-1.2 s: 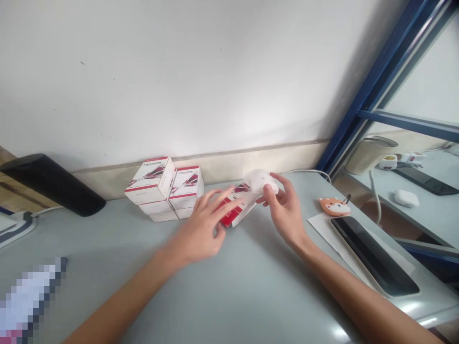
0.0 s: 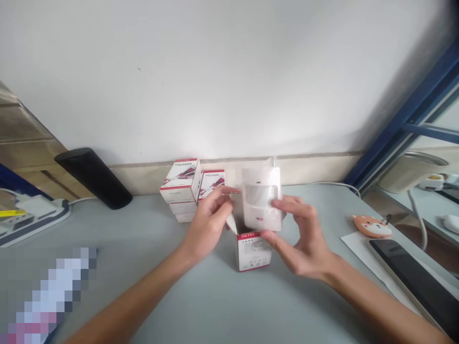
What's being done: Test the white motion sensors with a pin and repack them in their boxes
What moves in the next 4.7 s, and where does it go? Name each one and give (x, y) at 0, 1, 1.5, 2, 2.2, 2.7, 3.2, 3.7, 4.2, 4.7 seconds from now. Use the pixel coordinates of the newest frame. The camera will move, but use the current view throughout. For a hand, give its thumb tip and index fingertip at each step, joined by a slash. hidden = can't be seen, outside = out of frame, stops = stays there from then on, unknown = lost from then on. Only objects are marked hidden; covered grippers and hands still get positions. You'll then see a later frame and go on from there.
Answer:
white motion sensor in clear bag: (261, 199) (252, 216) (251, 229) (249, 235) (250, 241) hidden hidden hidden hidden hidden
red and white detector box: (253, 248) (248, 245) (251, 244) (253, 240) (252, 240) (256, 240) (259, 249) (258, 242) (250, 246) (243, 205)
left hand: (234, 200)/(242, 196) (227, 222)/(245, 212) (227, 225)/(244, 234) (229, 240)/(245, 231) (232, 252)/(251, 237) (232, 257)/(242, 234) (240, 275)/(240, 241) (239, 266)/(245, 241) (234, 255)/(235, 240) (182, 207)/(166, 195)
right hand: (266, 232)/(276, 207) (277, 241)/(265, 240) (272, 240)/(276, 217) (266, 251)/(257, 238) (265, 261)/(258, 231) (266, 266)/(270, 218) (277, 275)/(268, 244) (280, 255)/(267, 234) (268, 264)/(258, 236) (252, 236)/(248, 211)

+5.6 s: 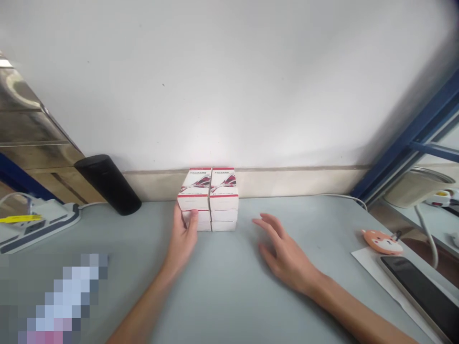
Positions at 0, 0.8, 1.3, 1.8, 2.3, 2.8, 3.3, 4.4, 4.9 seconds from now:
red and white detector box: (224, 188) (272, 195) (333, 185) (335, 181) (335, 182) (333, 186) stops
red and white detector box: (195, 188) (244, 198) (306, 187) (309, 182) (309, 180) (239, 225) (247, 239) (253, 248) (242, 236)
red and white detector box: (224, 216) (274, 224) (336, 207) (337, 205) (334, 206) (338, 210) stops
red and white detector box: (199, 216) (248, 229) (311, 214) (312, 207) (302, 198) stops
red and white detector box: (202, 226) (249, 239) (311, 224) (316, 217) (307, 220) stops
red and white detector box: (224, 226) (268, 235) (327, 220) (330, 215) (330, 219) stops
white motion sensor with antenna: hidden hidden hidden hidden hidden hidden hidden (257, 250) (246, 236)
clear plastic bag: hidden hidden hidden hidden hidden hidden hidden (258, 247) (247, 234)
left hand: (198, 207)/(191, 193) (243, 225)/(228, 203) unknown
right hand: (265, 242)/(253, 222) (280, 228)/(291, 203) (350, 201)/(352, 195) (352, 196)/(351, 192) (355, 196)/(359, 191) (277, 232)/(274, 213) (269, 241)/(267, 224) (296, 244)/(283, 227) (286, 259)/(263, 249)

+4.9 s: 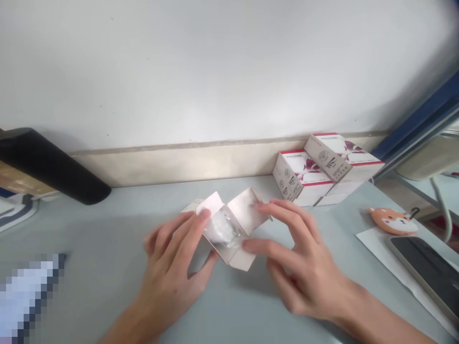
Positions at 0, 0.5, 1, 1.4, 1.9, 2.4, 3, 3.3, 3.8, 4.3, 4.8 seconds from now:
red and white detector box: (219, 229) (215, 230) (210, 229) (192, 216) (189, 211) stops
white motion sensor with antenna: (224, 229) (238, 222) (251, 216) (275, 210) (251, 258) (240, 267) (238, 256) (237, 260) (238, 269) (236, 276) (242, 283)
clear plastic bag: (224, 227) (242, 220) (260, 213) (277, 207) (258, 245) (254, 221) (251, 198) stops
left hand: (209, 237)/(209, 213) (224, 251)/(237, 239) (213, 240)/(228, 220) (195, 233)/(221, 211) (236, 257)/(253, 239) (240, 283)/(249, 242) (215, 238)/(252, 245) (219, 243)/(246, 240) (225, 251)/(240, 235) (220, 249)/(247, 245) (227, 256)/(250, 250)
right hand: (276, 253)/(246, 245) (255, 246)/(248, 244) (288, 220)/(277, 221) (308, 198)/(302, 205) (293, 208)/(289, 211) unknown

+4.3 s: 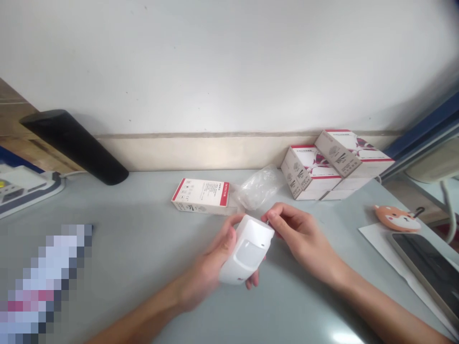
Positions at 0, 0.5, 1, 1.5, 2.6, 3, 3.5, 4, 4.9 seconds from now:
white motion sensor with antenna: (246, 251) (252, 256) (258, 268) (258, 260) (254, 264) (250, 262) (243, 254) (244, 254) (240, 256)
left hand: (233, 226)/(255, 228) (240, 232)/(258, 232) (249, 241)/(265, 244) (243, 243)/(266, 238) (252, 248)/(262, 248) (245, 241)/(258, 244) (236, 227)/(255, 234) (236, 229)/(257, 230) (232, 224)/(256, 234)
right hand: (267, 211)/(269, 230) (311, 186)/(302, 201) (377, 155)/(362, 176) (401, 150)/(382, 172) (381, 155)/(365, 173) (380, 154)/(365, 174) (277, 215)/(281, 231) (271, 218)/(276, 233) (267, 225)/(266, 238)

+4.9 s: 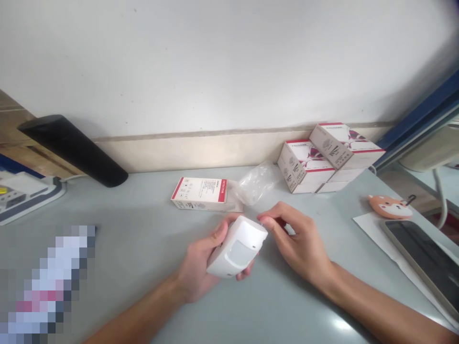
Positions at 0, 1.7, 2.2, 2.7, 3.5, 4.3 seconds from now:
white motion sensor with antenna: (238, 247) (231, 241) (229, 243) (240, 240) (257, 227) (254, 226)
clear plastic bag: (257, 184) (295, 196) (279, 204) (277, 196) (286, 223) (244, 217)
left hand: (230, 218)/(253, 227) (224, 216)/(248, 235) (220, 213)/(251, 231) (230, 213)/(251, 211) (238, 231)/(236, 208) (245, 231)/(239, 205)
right hand: (264, 218)/(263, 230) (322, 171)/(309, 181) (301, 178)/(290, 184) (272, 218)/(243, 206) unknown

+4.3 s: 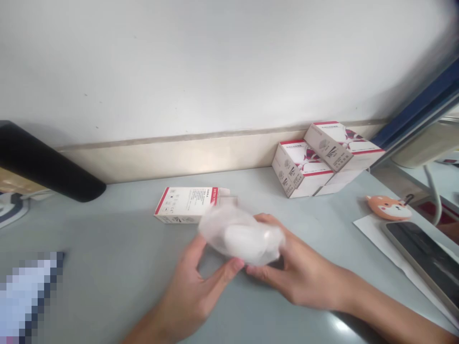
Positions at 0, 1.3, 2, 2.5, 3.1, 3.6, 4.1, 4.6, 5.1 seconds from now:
white motion sensor with antenna: (251, 244) (245, 239) (217, 223) (228, 232) (239, 230) (238, 240) (235, 247) (247, 237) (238, 232)
clear plastic bag: (238, 234) (245, 235) (227, 224) (235, 230) (242, 227) (241, 240) (235, 250) (244, 240) (239, 231)
left hand: (240, 254)/(232, 218) (250, 262)/(240, 228) (212, 224)/(213, 194) (227, 241)/(217, 198) (217, 237)/(218, 217) (235, 255)/(232, 222) (220, 231)/(234, 211) (240, 265)/(241, 213) (214, 223)/(225, 211)
right hand: (250, 274)/(236, 237) (250, 274)/(244, 252) (265, 233)/(256, 212) (267, 238)/(257, 218) (276, 216)/(271, 217) (272, 214)/(276, 225) (267, 223)/(266, 232) (267, 209)/(270, 218) (268, 213)/(271, 223)

